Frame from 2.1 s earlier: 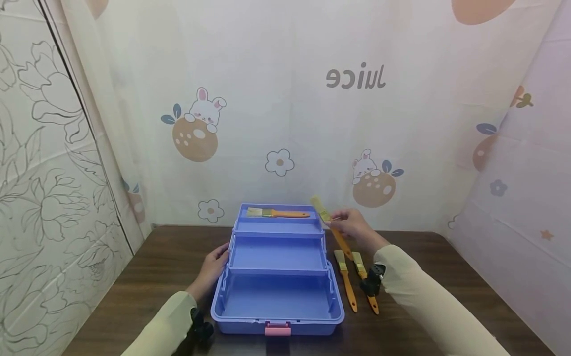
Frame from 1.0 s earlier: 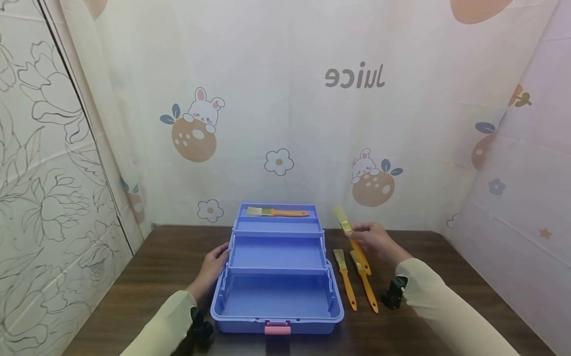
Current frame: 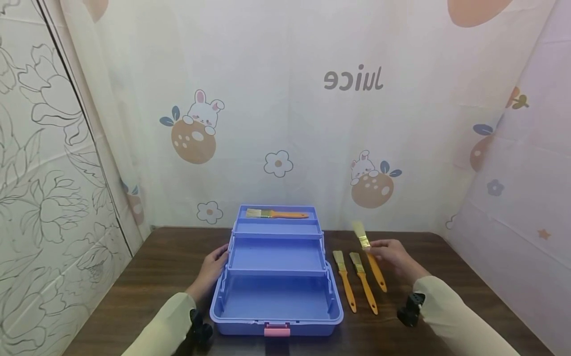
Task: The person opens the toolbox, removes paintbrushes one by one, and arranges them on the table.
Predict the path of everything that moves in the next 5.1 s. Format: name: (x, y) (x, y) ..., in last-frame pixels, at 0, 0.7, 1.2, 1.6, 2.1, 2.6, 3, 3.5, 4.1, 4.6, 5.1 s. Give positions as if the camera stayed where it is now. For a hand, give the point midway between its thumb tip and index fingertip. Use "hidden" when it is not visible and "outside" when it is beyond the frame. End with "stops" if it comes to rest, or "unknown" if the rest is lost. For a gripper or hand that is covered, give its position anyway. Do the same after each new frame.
narrow orange-handled paintbrush: (370, 257) (380, 270) (383, 276) (382, 279) stops
right hand: (379, 249) (389, 263) (393, 270) (392, 273) (390, 275) (392, 275) stops

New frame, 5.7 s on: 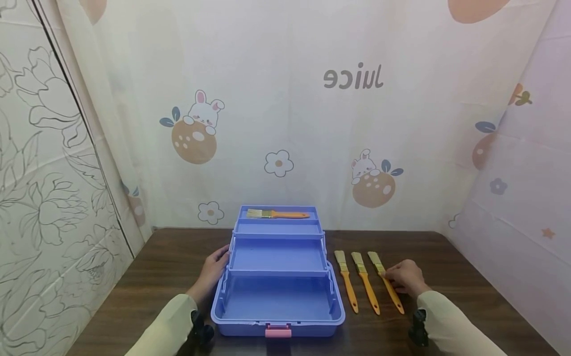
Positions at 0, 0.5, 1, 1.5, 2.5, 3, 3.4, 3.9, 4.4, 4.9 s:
right hand: (396, 278) (393, 266) (377, 243) (355, 222) (323, 207) (309, 204) (297, 204) (284, 212) stops

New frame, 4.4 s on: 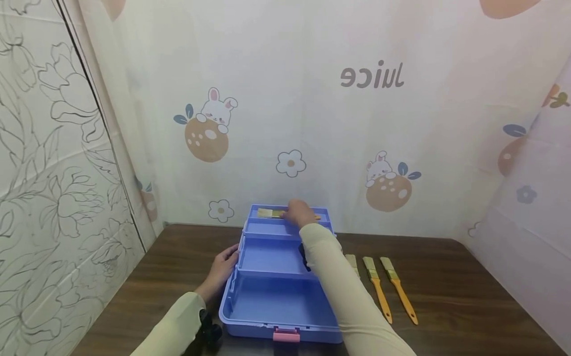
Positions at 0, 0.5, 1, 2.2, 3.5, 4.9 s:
wide orange-handled paintbrush: (289, 215) (289, 214) (288, 214) (291, 209) (311, 207) (349, 216)
right hand: (294, 217) (293, 216) (293, 215) (295, 212) (314, 208) (356, 214)

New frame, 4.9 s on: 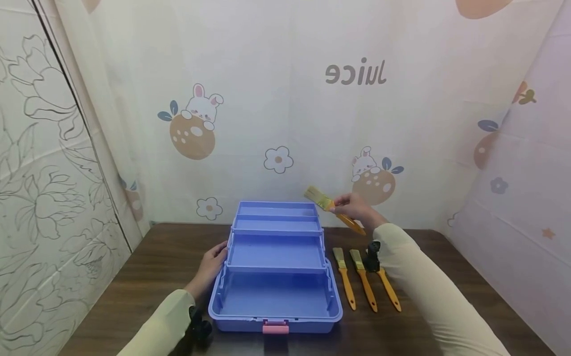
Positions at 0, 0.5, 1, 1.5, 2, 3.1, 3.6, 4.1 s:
wide orange-handled paintbrush: (335, 211) (345, 217) (353, 222) (360, 233) (370, 241) (390, 257) (397, 263) (403, 272)
right hand: (342, 209) (352, 214) (361, 219) (366, 226) (378, 234) (400, 251) (406, 258) (413, 267)

